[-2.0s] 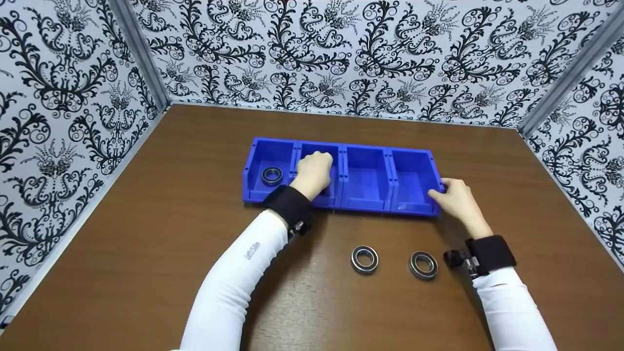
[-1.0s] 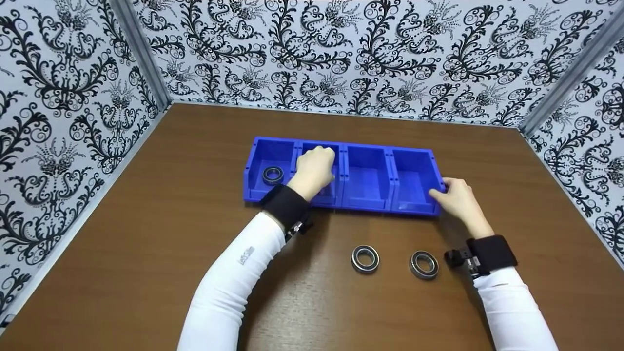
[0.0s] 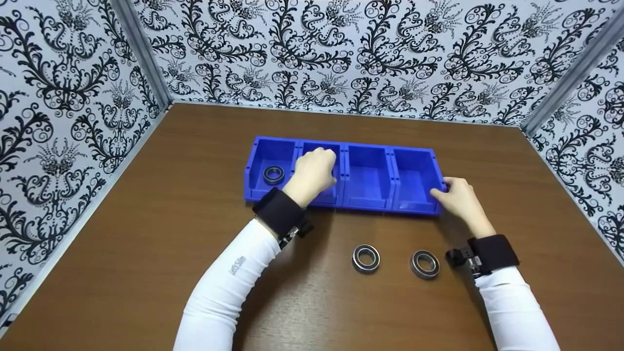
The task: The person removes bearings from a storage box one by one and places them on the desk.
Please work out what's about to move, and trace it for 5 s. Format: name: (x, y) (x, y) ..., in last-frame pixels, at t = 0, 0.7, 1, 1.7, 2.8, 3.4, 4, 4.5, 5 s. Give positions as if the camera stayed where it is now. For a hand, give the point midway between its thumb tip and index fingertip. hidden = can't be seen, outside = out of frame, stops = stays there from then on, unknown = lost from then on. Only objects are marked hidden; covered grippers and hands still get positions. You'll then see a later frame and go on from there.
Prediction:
metal ball bearing: hidden (329, 177) (329, 183) (326, 195) (325, 212) (324, 224) (322, 235) (321, 243) (320, 248)
left hand: (333, 177) (332, 185) (331, 191) (329, 201) (328, 218) (328, 232) (327, 243) (326, 251) (325, 256)

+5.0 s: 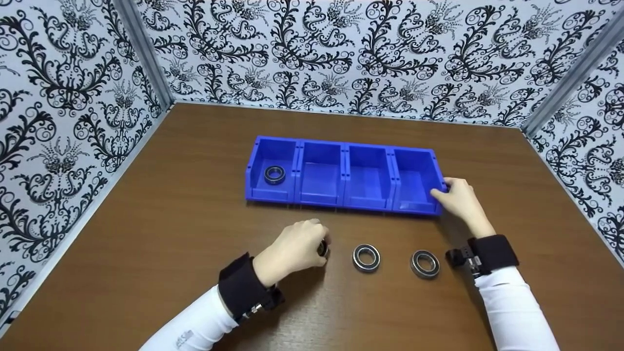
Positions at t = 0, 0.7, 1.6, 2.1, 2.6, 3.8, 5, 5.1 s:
left hand: (325, 255) (323, 257) (323, 259) (324, 260) (324, 259) (325, 259) (317, 236) (316, 233)

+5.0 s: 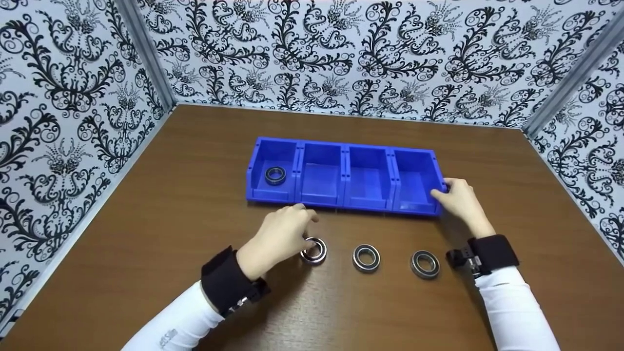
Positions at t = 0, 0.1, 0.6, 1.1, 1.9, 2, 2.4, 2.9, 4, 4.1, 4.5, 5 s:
left hand: (317, 236) (315, 233) (310, 214) (304, 196) (294, 179) (293, 177) (287, 174) stops

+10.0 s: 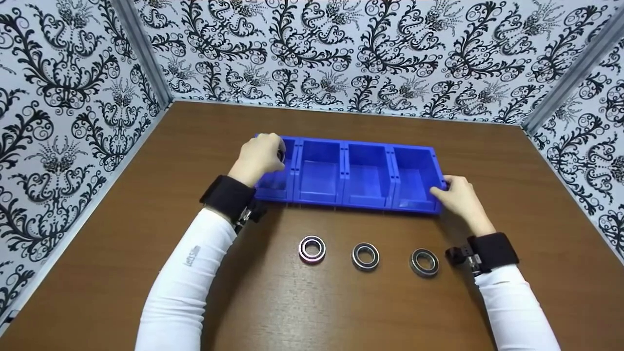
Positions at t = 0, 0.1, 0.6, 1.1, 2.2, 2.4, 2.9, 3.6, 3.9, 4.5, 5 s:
metal ball bearing: (280, 156) (278, 156) (274, 161) (272, 165) (271, 182) (271, 186) (269, 196) (268, 211) (267, 216) (266, 227) (265, 234)
left hand: (282, 162) (282, 163) (278, 167) (276, 170) (276, 190) (275, 194) (274, 204) (273, 219) (272, 223) (270, 234) (266, 243)

